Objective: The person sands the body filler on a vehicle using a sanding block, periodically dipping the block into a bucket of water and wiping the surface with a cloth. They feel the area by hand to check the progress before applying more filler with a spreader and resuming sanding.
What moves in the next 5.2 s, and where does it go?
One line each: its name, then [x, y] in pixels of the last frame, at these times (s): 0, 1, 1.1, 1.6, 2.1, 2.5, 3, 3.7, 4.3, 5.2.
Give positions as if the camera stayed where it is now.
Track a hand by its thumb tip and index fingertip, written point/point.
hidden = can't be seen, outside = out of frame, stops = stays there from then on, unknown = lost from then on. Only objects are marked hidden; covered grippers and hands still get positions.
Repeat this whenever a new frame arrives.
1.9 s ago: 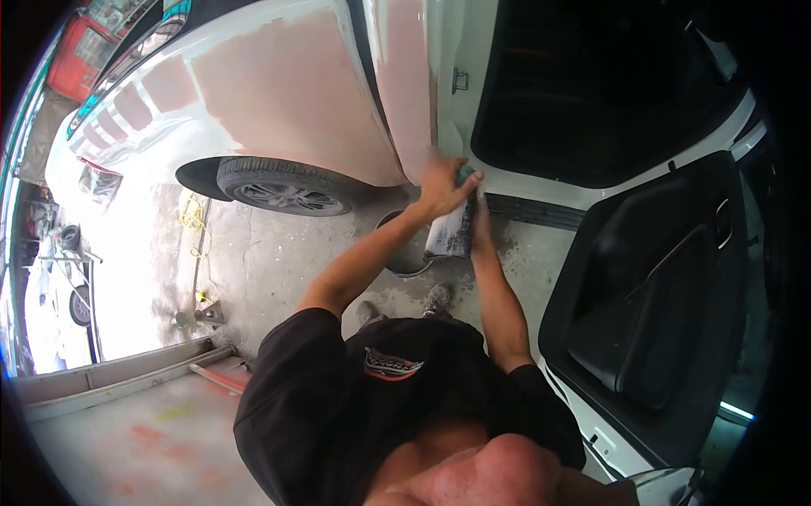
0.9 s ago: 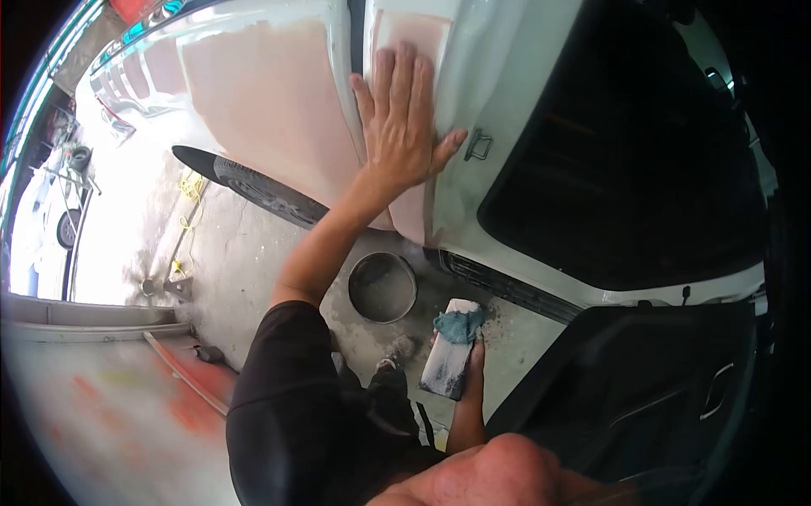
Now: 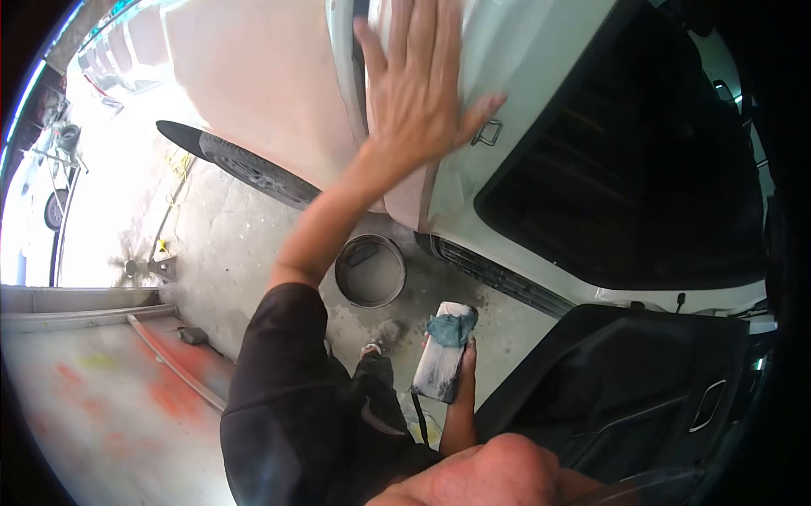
sanding block wrapped in sandpaper: [444, 353] [436, 362] [436, 360] [433, 357] [428, 364] [418, 336] [423, 164] [412, 167] [444, 171] [441, 171]
blue-green cloth: [450, 328] [440, 337] [440, 336] [439, 332] [433, 339] [441, 288] [327, 273] [313, 296] [357, 258] [354, 260]
left hand: [494, 100]/[445, 12] [451, 202]/[418, 158] [455, 186]/[419, 133] [486, 124]/[457, 23] [455, 185]/[432, 124] [437, 300]/[436, 258] [318, 257]/[325, 255] [321, 294]/[321, 293] [358, 264]/[361, 253] [356, 265]/[360, 259]
right hand: [470, 330]/[442, 321] [459, 340]/[432, 334] [458, 339]/[431, 333] [460, 334]/[431, 326] [449, 339]/[426, 335] [449, 295]/[439, 285] [394, 183]/[413, 161] [401, 172]/[400, 152] [401, 76]/[394, 50] [392, 125]/[403, 98]

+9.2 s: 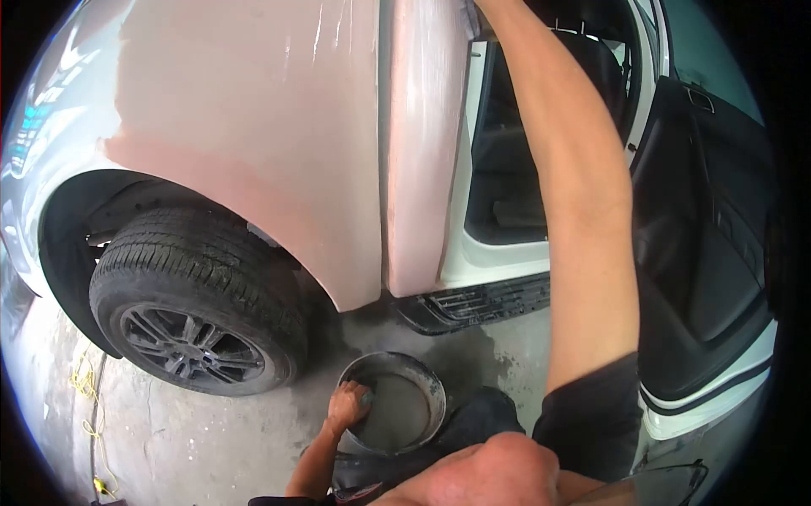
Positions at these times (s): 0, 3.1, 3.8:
sanding block wrapped in sandpaper: hidden [477, 27] [445, 170]

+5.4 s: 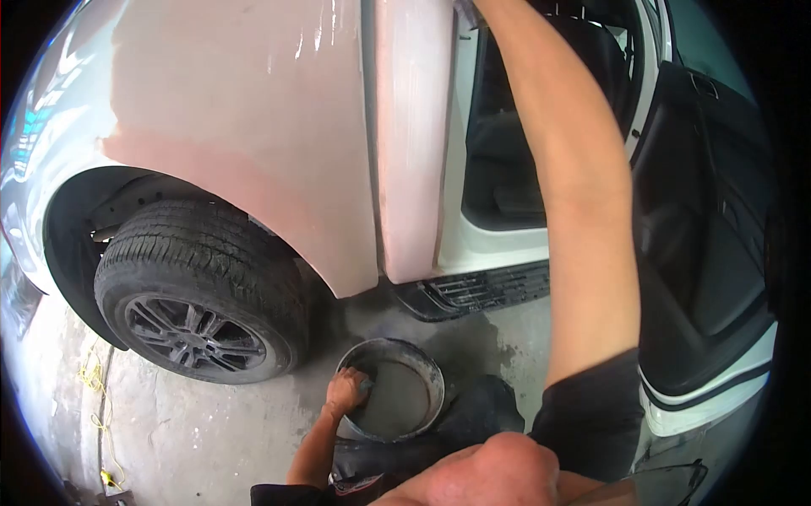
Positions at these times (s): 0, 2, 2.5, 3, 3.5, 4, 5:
sanding block wrapped in sandpaper: [468, 13] [467, 30] [461, 26] [446, 66] [431, 107] [432, 112] [450, 96]
right hand: outside outside [414, 30]/outside [407, 61]/[397, 25] [402, 117]/[392, 83] [398, 116]/[387, 84] [414, 107]/[409, 77]

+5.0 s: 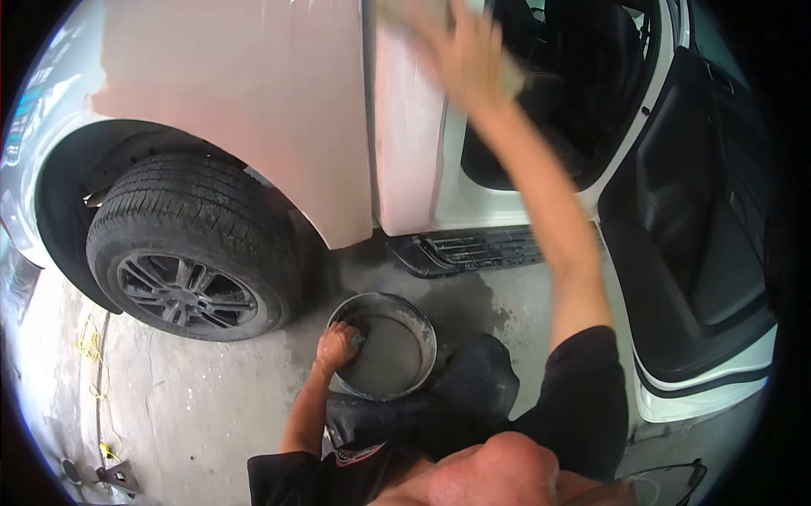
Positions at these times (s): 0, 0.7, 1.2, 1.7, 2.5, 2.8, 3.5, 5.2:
sanding block wrapped in sandpaper: [454, 40] [474, 76] [492, 49] [472, 61] [443, 79] [441, 186] [430, 313] hidden
right hand: [415, 49]/[410, 19] [403, 78]/[382, 48] outside unknown

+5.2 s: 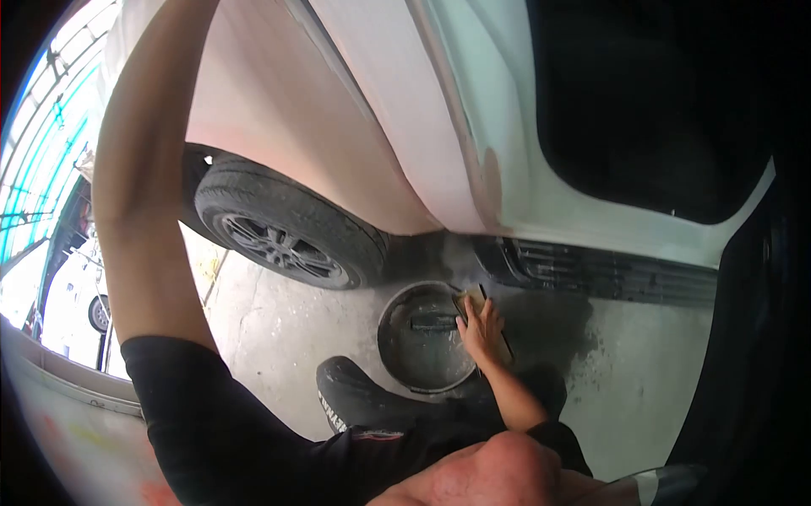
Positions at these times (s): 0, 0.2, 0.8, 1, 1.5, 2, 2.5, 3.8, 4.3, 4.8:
blue-green cloth: hidden hidden [472, 215] [469, 252] hidden hidden hidden hidden hidden hidden

